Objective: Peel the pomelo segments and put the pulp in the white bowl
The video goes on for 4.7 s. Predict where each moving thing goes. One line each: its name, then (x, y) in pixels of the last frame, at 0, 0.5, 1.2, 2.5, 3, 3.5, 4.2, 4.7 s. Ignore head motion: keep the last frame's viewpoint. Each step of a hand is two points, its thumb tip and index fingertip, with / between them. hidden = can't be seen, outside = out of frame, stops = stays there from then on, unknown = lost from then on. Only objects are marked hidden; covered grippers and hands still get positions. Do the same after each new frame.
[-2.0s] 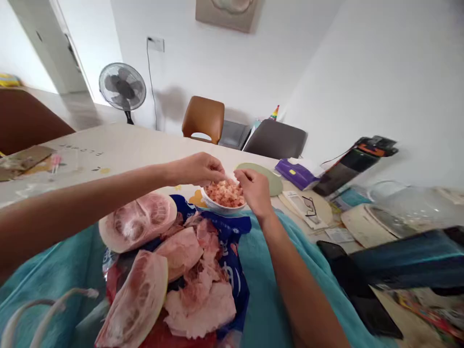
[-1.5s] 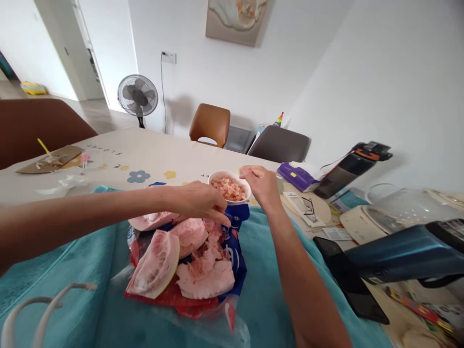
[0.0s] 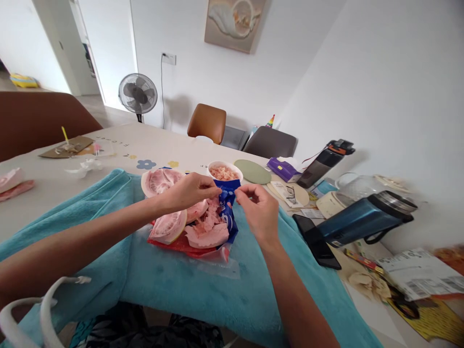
left hand: (220, 191)/(207, 201) (208, 210)/(221, 190) (208, 203)/(228, 168) (210, 195)/(220, 183) (210, 193)/(219, 179) (209, 198)/(216, 175) (208, 203)/(223, 179) (211, 201)/(217, 188)
right hand: (238, 190)/(237, 193) (238, 161)/(235, 164) (211, 195)/(210, 199) (232, 194)/(231, 200) unknown

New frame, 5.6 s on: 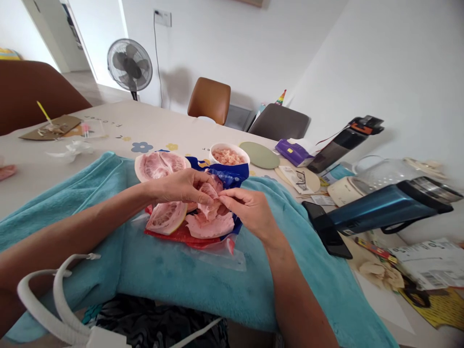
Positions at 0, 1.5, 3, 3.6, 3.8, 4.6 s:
left hand: (214, 203)/(212, 200) (207, 209)/(213, 201) (207, 210)/(209, 200) (223, 197)/(228, 187) (222, 195)/(229, 189) (216, 187)/(231, 184)
right hand: (220, 196)/(215, 201) (214, 203)/(218, 211) (213, 210)/(216, 214) (222, 190)/(221, 197) (221, 196)/(223, 200) (221, 188)/(220, 198)

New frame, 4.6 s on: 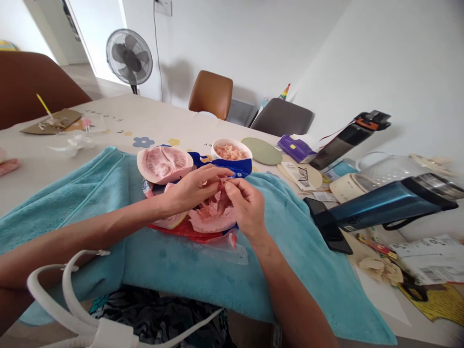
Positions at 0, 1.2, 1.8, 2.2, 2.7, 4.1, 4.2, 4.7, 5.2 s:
pink pomelo segment with membrane: (218, 190) (220, 184) (217, 182) (220, 185) (221, 178) (219, 176) (219, 176) (226, 169) (228, 168)
left hand: (220, 182)/(234, 179) (219, 191)/(234, 177) (219, 178)/(226, 165) (223, 185)/(229, 172) (219, 179)/(226, 161) (227, 186)/(225, 174) (224, 186)/(220, 176) (226, 170)/(222, 167) (230, 183)/(232, 171)
right hand: (225, 183)/(224, 193) (222, 184)/(221, 193) (229, 184)/(224, 188) (231, 189)/(231, 188) (239, 178)/(235, 176) (230, 180)/(227, 180) (228, 181)/(225, 181) (234, 169)/(230, 174) (230, 171)/(232, 168)

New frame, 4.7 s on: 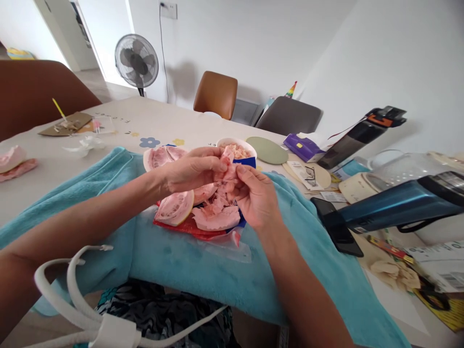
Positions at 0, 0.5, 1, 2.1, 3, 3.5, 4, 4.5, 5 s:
pink pomelo segment with membrane: (228, 166) (231, 166) (232, 184) (232, 184) (241, 183) (246, 161) (275, 117) (268, 129) (263, 135)
left hand: (229, 168)/(225, 164) (233, 181)/(234, 169) (236, 195)/(235, 188) (236, 191)/(236, 196) (223, 175)/(235, 176) (219, 169)/(237, 161) (239, 140)/(247, 135) (245, 133)/(242, 130) (239, 140)/(239, 136)
right hand: (237, 166)/(232, 172) (233, 169)/(234, 166) (237, 188)/(235, 197) (233, 189)/(232, 191) (246, 181)/(247, 182) (250, 161)/(249, 161) (279, 116)/(283, 118) (272, 123)/(270, 120) (267, 120)/(260, 124)

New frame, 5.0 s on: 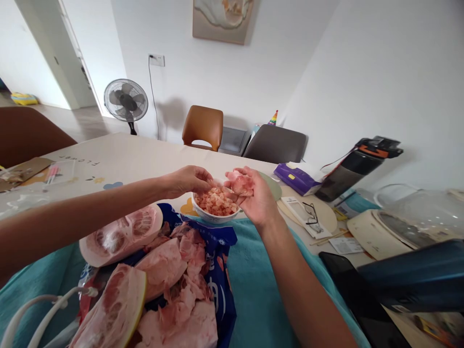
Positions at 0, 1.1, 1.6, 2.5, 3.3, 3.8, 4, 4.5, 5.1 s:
pink pomelo segment with membrane: (241, 184) (227, 193) (222, 192) (222, 195) (223, 192) (228, 192) (231, 189) (233, 190) (220, 182)
left hand: (213, 190)/(213, 184) (215, 185)/(215, 182) (215, 182)/(217, 182) (220, 184)/(220, 185) (216, 173)/(215, 173) (216, 189)/(220, 183) (222, 184)/(222, 186) (229, 192)/(234, 186) (212, 178)/(216, 173)
right hand: (243, 166)/(236, 170) (221, 182)/(218, 183) (223, 186)/(224, 196) (216, 185)/(215, 180) (225, 185)/(226, 185) (229, 174)/(225, 179) (237, 168)/(229, 179) (237, 166)/(225, 182) (226, 176)/(228, 183)

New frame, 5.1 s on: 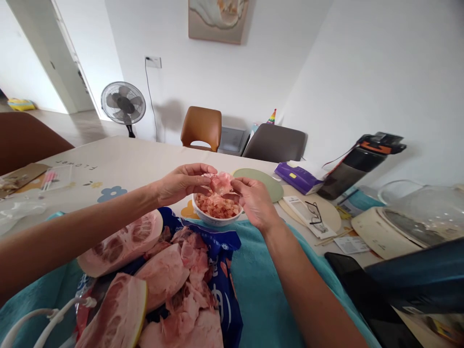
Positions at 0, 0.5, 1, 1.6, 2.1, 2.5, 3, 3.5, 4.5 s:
pink pomelo segment with membrane: (220, 184) (219, 184) (219, 187) (219, 189) (220, 182) (218, 180) (215, 181) (216, 180) (210, 183)
left hand: (213, 180)/(216, 175) (211, 181)/(216, 177) (221, 192)/(219, 188) (221, 180)/(220, 182) (223, 195)/(221, 176) (218, 180)/(206, 188) (218, 169)/(213, 187) (213, 189)/(219, 178) (208, 187)/(208, 178)
right hand: (227, 178)/(229, 184) (229, 173)/(223, 188) (227, 174)/(225, 184) (228, 177)/(226, 183) (235, 169)/(233, 174) (235, 169)/(229, 173) (223, 177)/(222, 173) (217, 178)/(215, 179) (217, 182)/(215, 186)

